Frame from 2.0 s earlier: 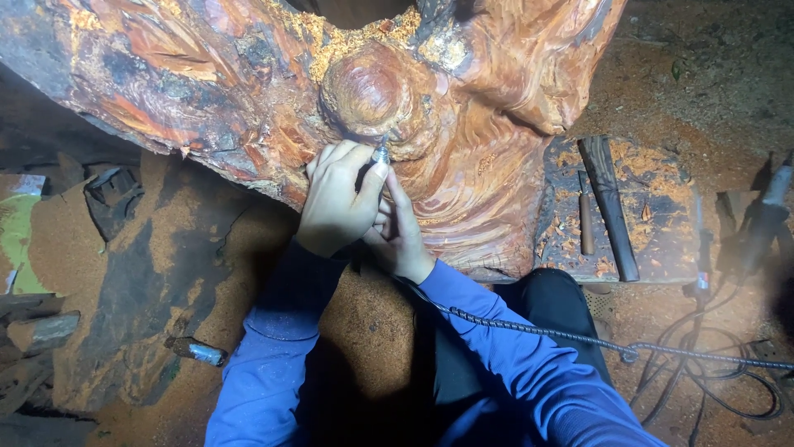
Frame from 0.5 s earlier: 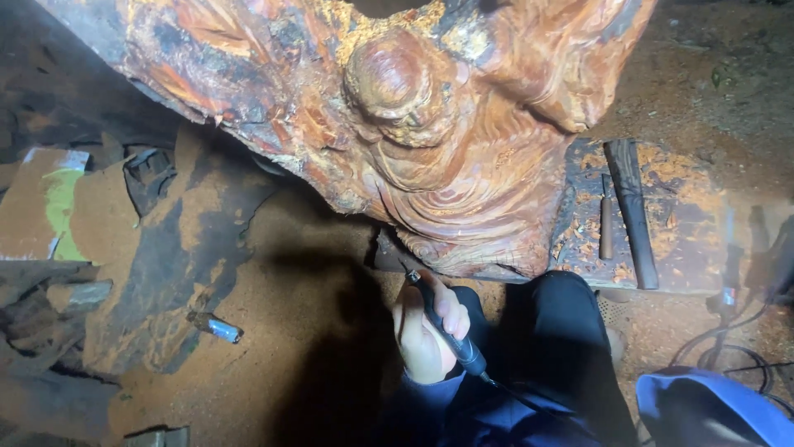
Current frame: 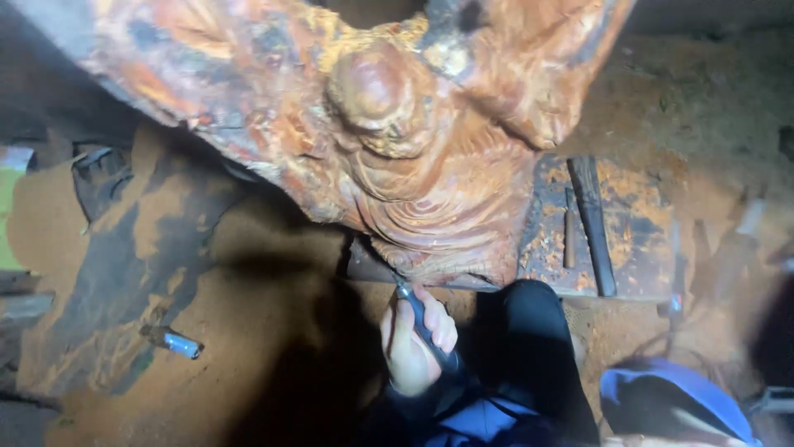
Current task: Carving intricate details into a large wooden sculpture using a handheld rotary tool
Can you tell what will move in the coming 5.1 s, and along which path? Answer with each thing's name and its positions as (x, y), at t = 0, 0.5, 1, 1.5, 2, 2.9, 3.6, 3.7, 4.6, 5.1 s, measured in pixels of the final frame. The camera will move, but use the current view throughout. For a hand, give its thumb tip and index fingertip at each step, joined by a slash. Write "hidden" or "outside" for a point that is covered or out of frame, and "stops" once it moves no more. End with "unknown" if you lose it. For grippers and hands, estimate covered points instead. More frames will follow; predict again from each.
black corded rotary carving tool: (426, 328) (432, 325) (417, 254) (397, 214) (395, 216) (394, 213) (394, 209) (393, 210) (482, 227) (463, 173)
left hand: (404, 302)/(426, 294) (413, 298)/(437, 290) (417, 211)/(436, 209) (380, 172)/(397, 167) (387, 180)/(394, 170) (389, 178)/(390, 163) (392, 174)/(391, 160) (392, 177)/(395, 162) (421, 197)/(437, 185) (399, 161)/(414, 138)

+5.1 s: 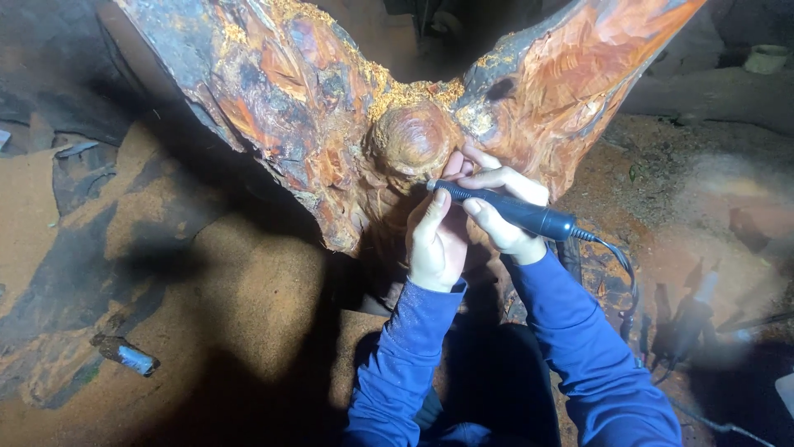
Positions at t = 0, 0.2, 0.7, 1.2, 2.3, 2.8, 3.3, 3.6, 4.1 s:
black corded rotary carving tool: (506, 209) (508, 207) (509, 209) (482, 253) (500, 289) (494, 269) (473, 244) stops
left hand: (446, 190)/(461, 172) (444, 185)/(459, 164) (445, 179)/(459, 165) (429, 195)/(453, 182) (462, 214)/(482, 218) (504, 214)/(508, 227) (474, 179)/(485, 187) (467, 185)/(476, 175) (467, 181)/(475, 178)
right hand: (463, 200)/(464, 181) (464, 197)/(463, 181) (463, 198)/(461, 182) (445, 247)/(440, 214) (461, 275)/(462, 246) (491, 284)/(499, 232) (470, 244)/(471, 192) (470, 246)/(467, 193) (468, 245)/(464, 192)

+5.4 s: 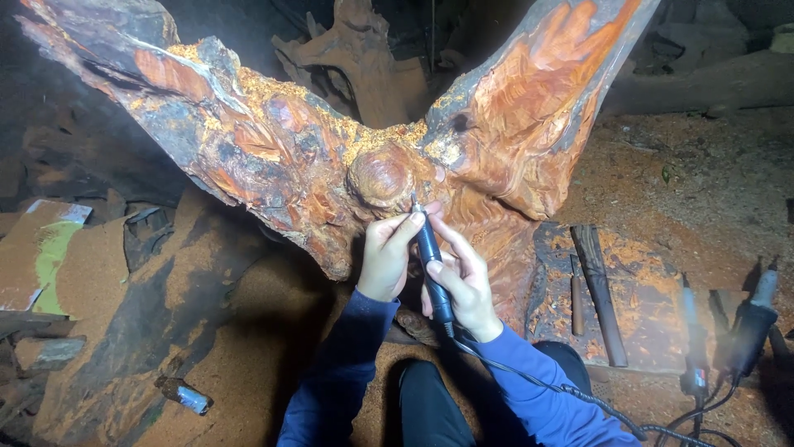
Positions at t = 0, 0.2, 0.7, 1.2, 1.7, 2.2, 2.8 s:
black corded rotary carving tool: (432, 263) (432, 266) (508, 301) (505, 203) (489, 200) (492, 198) (495, 180)
left hand: (427, 210)/(436, 210) (427, 209)/(438, 211) (468, 250)/(488, 256) (444, 196)/(445, 180) (427, 191)/(435, 178) (431, 193)/(437, 180) (433, 195)/(438, 176)
right hand: (432, 267)/(432, 220) (431, 268)/(430, 222) (492, 313)/(485, 265) (452, 212)/(447, 194) (437, 206)/(435, 192) (439, 199)/(435, 191) (443, 184)/(440, 180)

